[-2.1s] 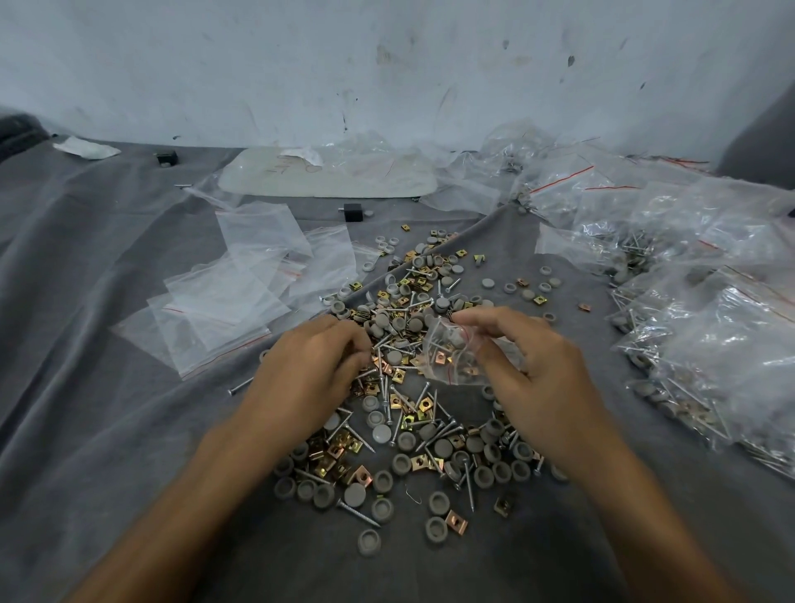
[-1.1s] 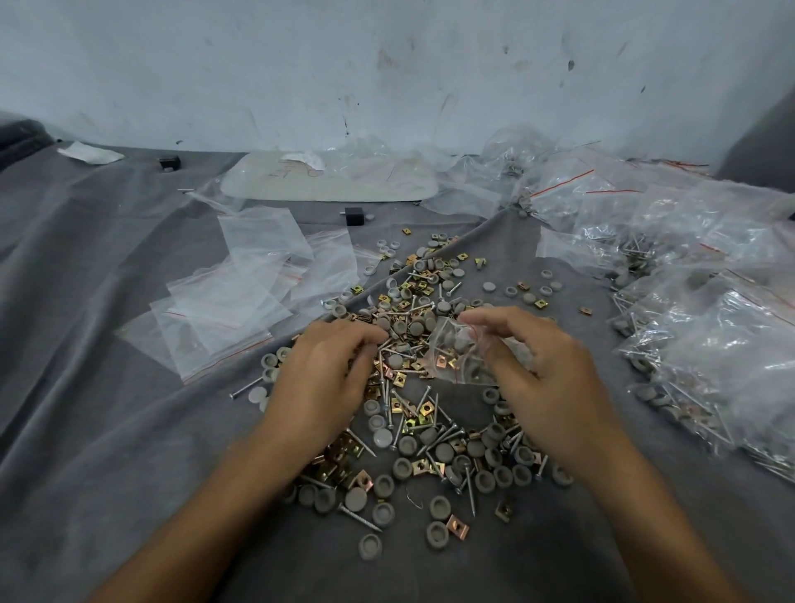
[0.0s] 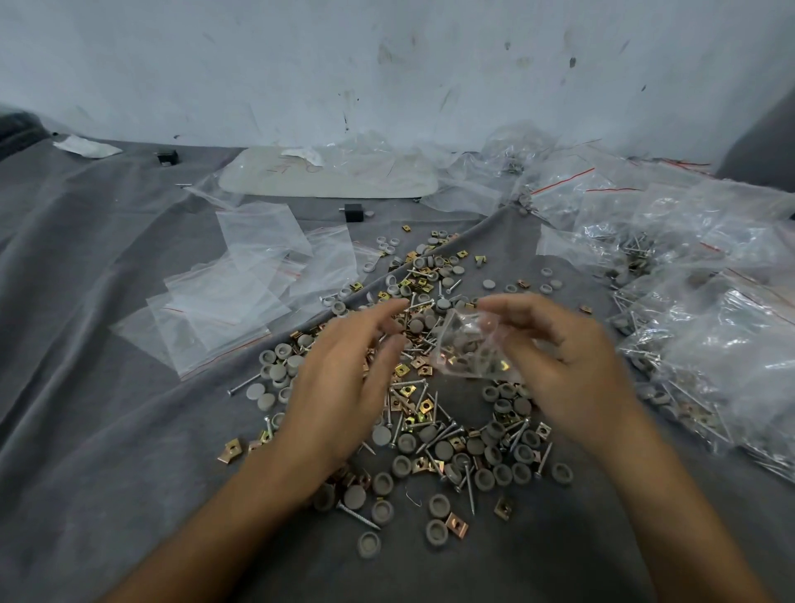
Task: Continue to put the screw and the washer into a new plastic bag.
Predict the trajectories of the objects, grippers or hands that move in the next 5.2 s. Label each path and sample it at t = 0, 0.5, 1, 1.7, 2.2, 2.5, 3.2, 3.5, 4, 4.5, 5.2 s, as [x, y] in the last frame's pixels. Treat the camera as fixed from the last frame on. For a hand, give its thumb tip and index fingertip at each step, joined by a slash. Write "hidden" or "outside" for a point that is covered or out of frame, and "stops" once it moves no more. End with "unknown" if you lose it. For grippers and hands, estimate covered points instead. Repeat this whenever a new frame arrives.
small clear zip bag: [475, 347] [556, 306] [515, 327] [462, 359] [459, 362] [459, 363] [460, 363] [461, 361] [470, 360] [469, 357] [490, 344]
square brass washer: hidden hidden hidden [394, 325] [427, 343] [432, 356] hidden hidden hidden hidden hidden
left hand: [400, 339]/[404, 299] [403, 369]/[399, 358] [406, 372]/[406, 372] [402, 333]/[399, 318] [428, 359]/[423, 334] [431, 370]/[432, 340] [430, 370]/[435, 302] [428, 367]/[433, 326] [417, 425]/[408, 407] [448, 332]/[448, 319] [439, 371]/[420, 357]
right hand: [491, 327]/[475, 305] [588, 285]/[595, 260] [541, 295]/[538, 270] [482, 337]/[461, 318] [481, 339]/[458, 321] [480, 340]/[456, 321] [480, 342]/[456, 322] [481, 340]/[459, 321] [488, 336]/[466, 318] [491, 334]/[469, 317] [509, 325]/[492, 303]

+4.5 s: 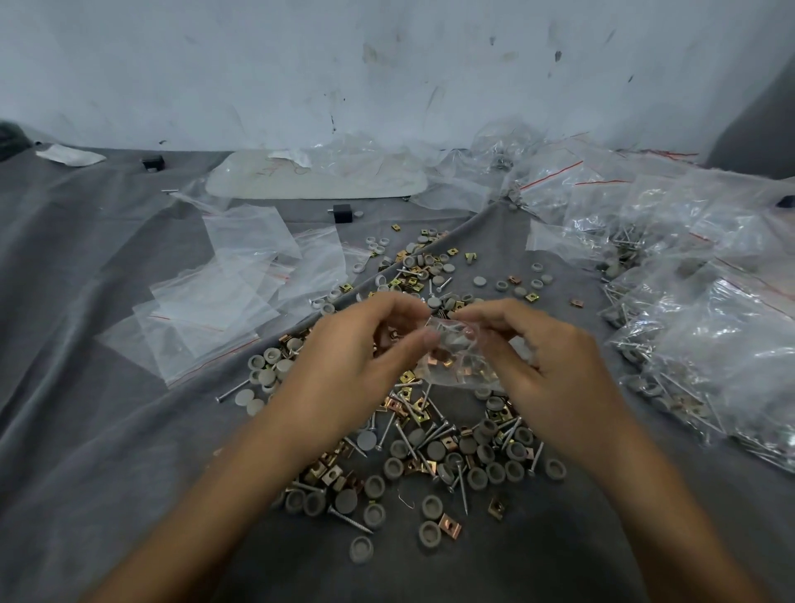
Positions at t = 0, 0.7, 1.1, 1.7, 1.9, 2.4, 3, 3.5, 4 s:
small clear zip bag: [457, 356] [478, 342] [469, 347] [470, 347] [472, 345] [472, 345] [482, 343] stops
left hand: [435, 331]/[434, 319] [430, 370]/[410, 357] [437, 364]/[415, 358] [429, 350]/[419, 345] [413, 310]/[416, 306] [436, 306]/[459, 301] [456, 317]/[457, 299] [419, 365]/[424, 363] [418, 350]/[422, 339]
right hand: [479, 332]/[456, 315] [496, 322]/[478, 300] [491, 326]/[475, 305] [492, 323]/[475, 305] [494, 325]/[476, 305] [496, 325]/[476, 304] [502, 321]/[482, 300] [507, 319]/[490, 296] [506, 319]/[491, 298]

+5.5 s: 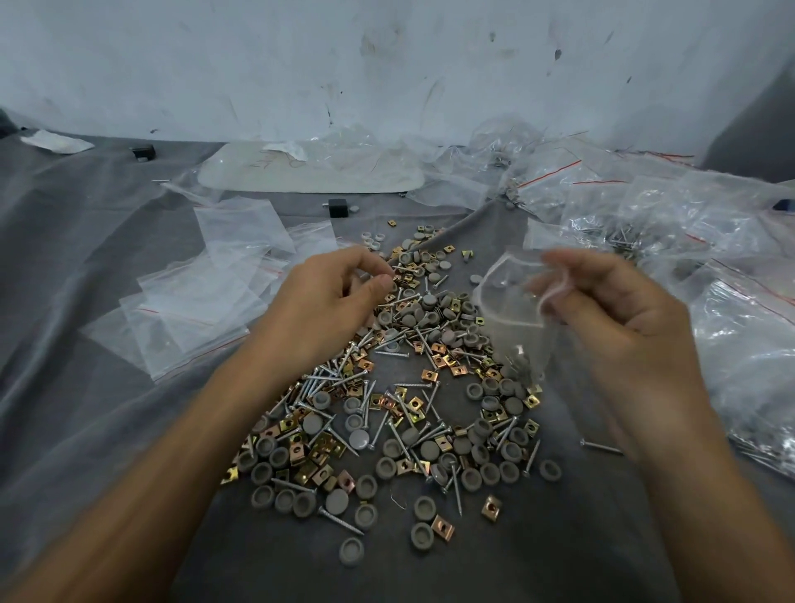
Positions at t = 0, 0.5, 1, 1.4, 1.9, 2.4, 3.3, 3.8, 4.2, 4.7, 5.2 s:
small clear zip bag: [519, 317] [602, 338] [599, 343] [623, 320] [521, 328] [475, 342] [473, 346] [476, 345] stops
few silver screws: hidden hidden hidden hidden hidden hidden hidden hidden hidden [394, 338] [450, 296]
left hand: [389, 276]/[393, 280] [372, 274]/[377, 278] [361, 317]/[359, 302] [359, 320]/[363, 308] [376, 350]/[368, 343] [384, 370]/[364, 366] [392, 291]/[389, 294] [405, 354]/[383, 339] [393, 348]/[377, 352] [395, 305]/[385, 318] [441, 312]/[433, 325]
right hand: [543, 289]/[541, 260] [727, 150]/[716, 124] [583, 320]/[574, 318] [649, 281]/[678, 251] [548, 284]/[539, 272] [500, 314]/[480, 300] [498, 319]/[472, 306] stops

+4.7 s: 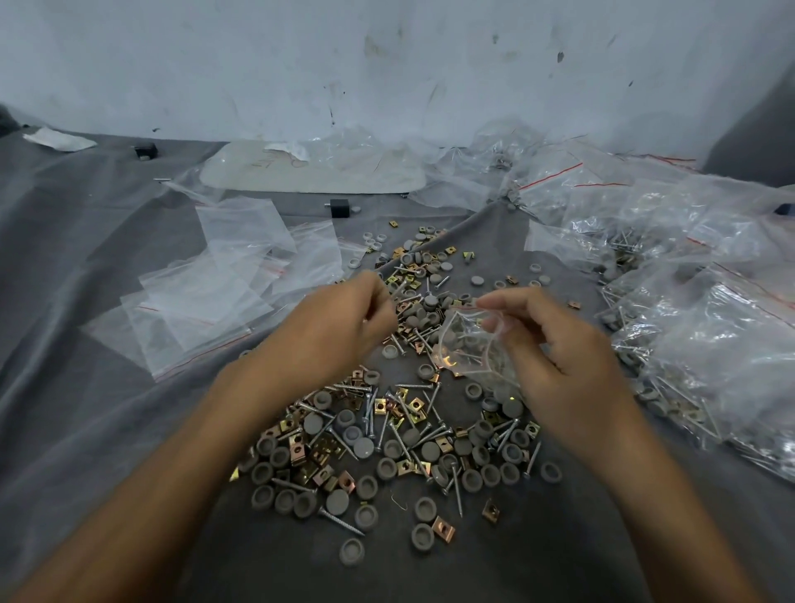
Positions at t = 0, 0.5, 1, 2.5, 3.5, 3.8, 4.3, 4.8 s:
few silver screws: [396, 338] [453, 297] [463, 299] hidden hidden hidden hidden hidden
few silver screws: hidden hidden hidden hidden hidden hidden [460, 320] [476, 321]
left hand: [397, 305]/[387, 318] [443, 313]/[435, 326] [448, 303]/[446, 309] [441, 407]/[422, 380] [450, 417]/[441, 405] [447, 379]/[432, 379] [443, 317]/[430, 330] [470, 297]/[479, 306]

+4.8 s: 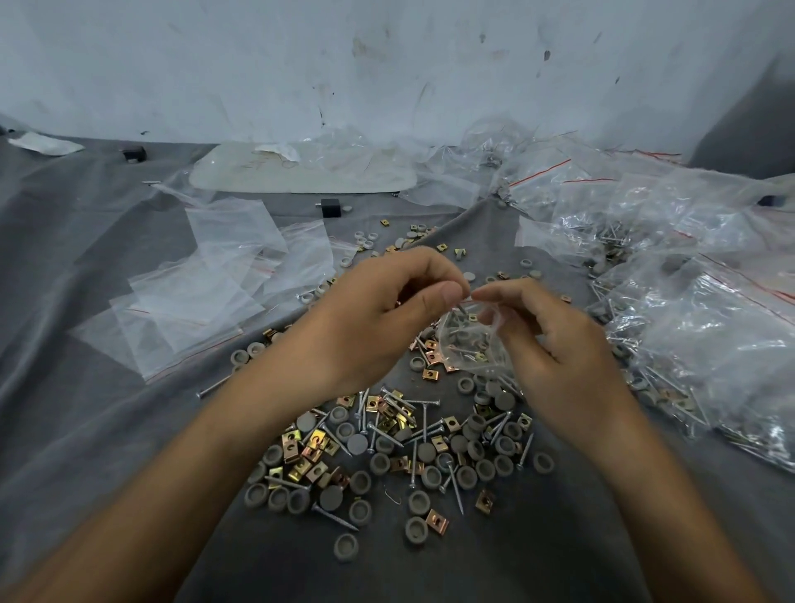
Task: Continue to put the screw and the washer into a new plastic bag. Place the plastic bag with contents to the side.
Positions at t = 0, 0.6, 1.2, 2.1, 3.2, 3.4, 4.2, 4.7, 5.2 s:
small clear zip bag: [475, 342] [503, 331] [499, 329] [490, 317] [570, 233] [674, 291] [655, 288] stops
clear zip bag with red stripe: [235, 230] [235, 230] [235, 230] [235, 230] [235, 230] [235, 230] [235, 230] [241, 229] [279, 165]
left hand: [458, 290]/[467, 299] [471, 291]/[492, 279] [485, 269]/[481, 272] [467, 244]/[461, 260] [366, 217]/[356, 199] [335, 232]/[336, 226] [254, 285]/[261, 288] [257, 253]/[240, 223] [235, 143]/[255, 158]
right hand: [498, 309]/[470, 297] [524, 288]/[517, 265] [566, 246]/[522, 249] [554, 277]/[554, 287] [638, 232]/[639, 230] [677, 279]/[711, 280] [493, 315]/[472, 296] [476, 321]/[455, 302] [461, 319]/[443, 301]

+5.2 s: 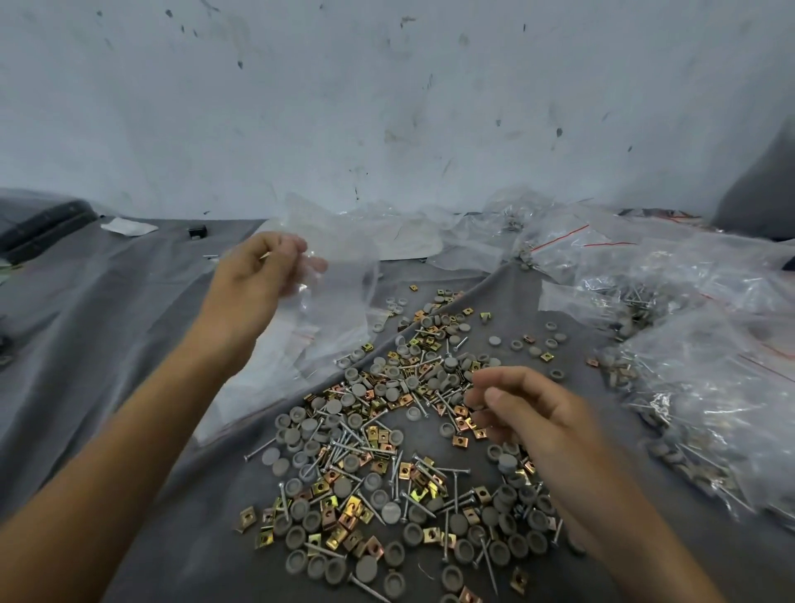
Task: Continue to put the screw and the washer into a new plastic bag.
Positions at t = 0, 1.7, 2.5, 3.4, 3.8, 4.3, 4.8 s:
clear zip bag with red stripe: [325, 255] [395, 450] [484, 395] [579, 405] [514, 409] [495, 426] [489, 431]
round grey plastic washer: hidden hidden hidden hidden hidden [364, 392] [369, 360]
left hand: [291, 240]/[306, 251] [466, 469]/[437, 311] [496, 521]/[493, 420] [474, 466]/[494, 435] [368, 385]/[357, 379] [370, 401]/[365, 383] [379, 362]/[375, 356]
right hand: [487, 391]/[469, 376] [452, 444]/[437, 429] [509, 381]/[540, 306] [644, 333]/[626, 298] [530, 400]/[514, 374] [505, 413]/[488, 390] [498, 417]/[482, 391]

